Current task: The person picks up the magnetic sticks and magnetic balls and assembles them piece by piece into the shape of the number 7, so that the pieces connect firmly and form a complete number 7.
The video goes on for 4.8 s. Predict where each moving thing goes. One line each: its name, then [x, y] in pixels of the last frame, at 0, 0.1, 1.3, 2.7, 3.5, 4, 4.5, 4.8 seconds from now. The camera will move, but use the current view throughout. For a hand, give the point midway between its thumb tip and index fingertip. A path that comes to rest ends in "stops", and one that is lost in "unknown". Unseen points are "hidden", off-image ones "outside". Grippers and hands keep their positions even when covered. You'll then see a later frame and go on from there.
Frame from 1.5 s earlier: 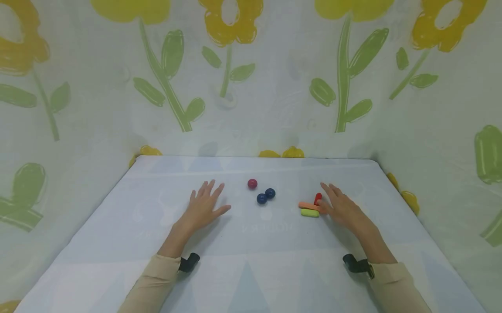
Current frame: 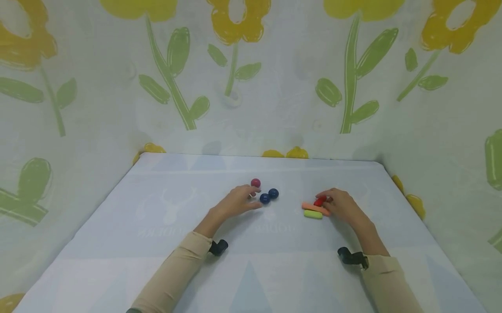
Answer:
dark blue magnetic ball: [264, 198] [264, 198] [264, 197] [262, 206] stops

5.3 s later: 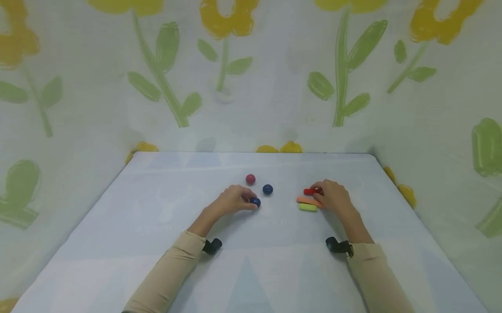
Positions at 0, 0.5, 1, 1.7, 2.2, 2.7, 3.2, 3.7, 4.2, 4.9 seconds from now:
short red magnetic stick: [311, 191] [310, 190] [296, 190] [282, 198] [281, 201] [276, 201] [272, 200] stops
right hand: [313, 194] [310, 193] [296, 195] [283, 202] [280, 204] [276, 205] [272, 204] stops

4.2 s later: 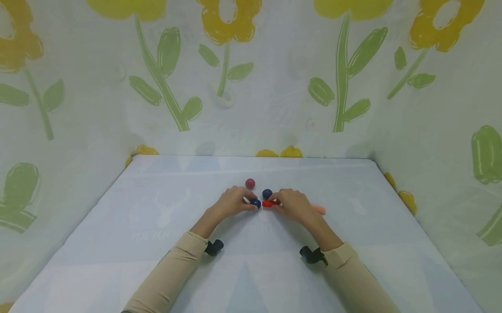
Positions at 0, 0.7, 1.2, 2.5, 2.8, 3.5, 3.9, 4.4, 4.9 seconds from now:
right hand: [270, 207] [269, 207] [269, 208] [270, 195] [269, 194] [264, 195] [264, 195] [266, 195] [271, 194]

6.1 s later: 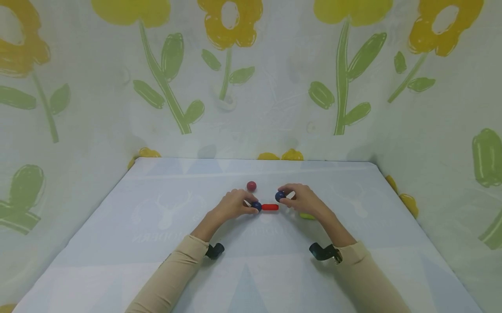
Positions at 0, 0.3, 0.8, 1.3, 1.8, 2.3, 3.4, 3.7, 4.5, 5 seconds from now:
dark blue magnetic ball: [280, 197] [283, 198] [285, 201] [285, 204] stops
right hand: [277, 197] [280, 199] [282, 202] [283, 205] [284, 207] [283, 207] [282, 208] [281, 208] [285, 206] [294, 204]

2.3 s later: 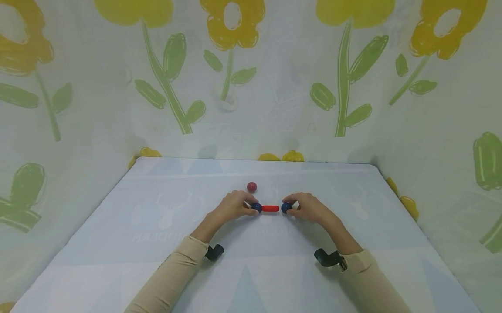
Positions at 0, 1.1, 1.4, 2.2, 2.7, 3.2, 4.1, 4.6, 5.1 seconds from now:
right hand: [284, 208] [282, 209] [281, 209] [286, 207] [295, 205] [301, 205] [306, 210] stops

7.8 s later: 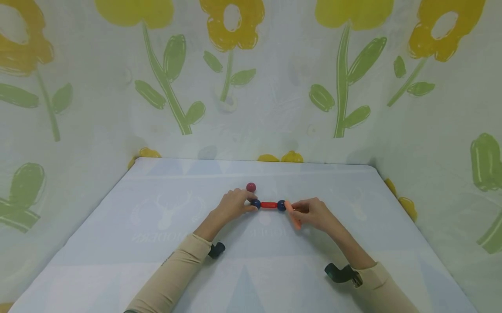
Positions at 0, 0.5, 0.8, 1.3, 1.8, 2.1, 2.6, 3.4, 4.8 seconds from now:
long orange magnetic stick: [293, 215] [291, 219] [289, 222] [286, 225] [284, 224] [284, 224] [284, 223] [282, 221] [279, 219]
right hand: [291, 212] [289, 215] [287, 219] [284, 220] [282, 219] [282, 218] [281, 218] [281, 216] [279, 214]

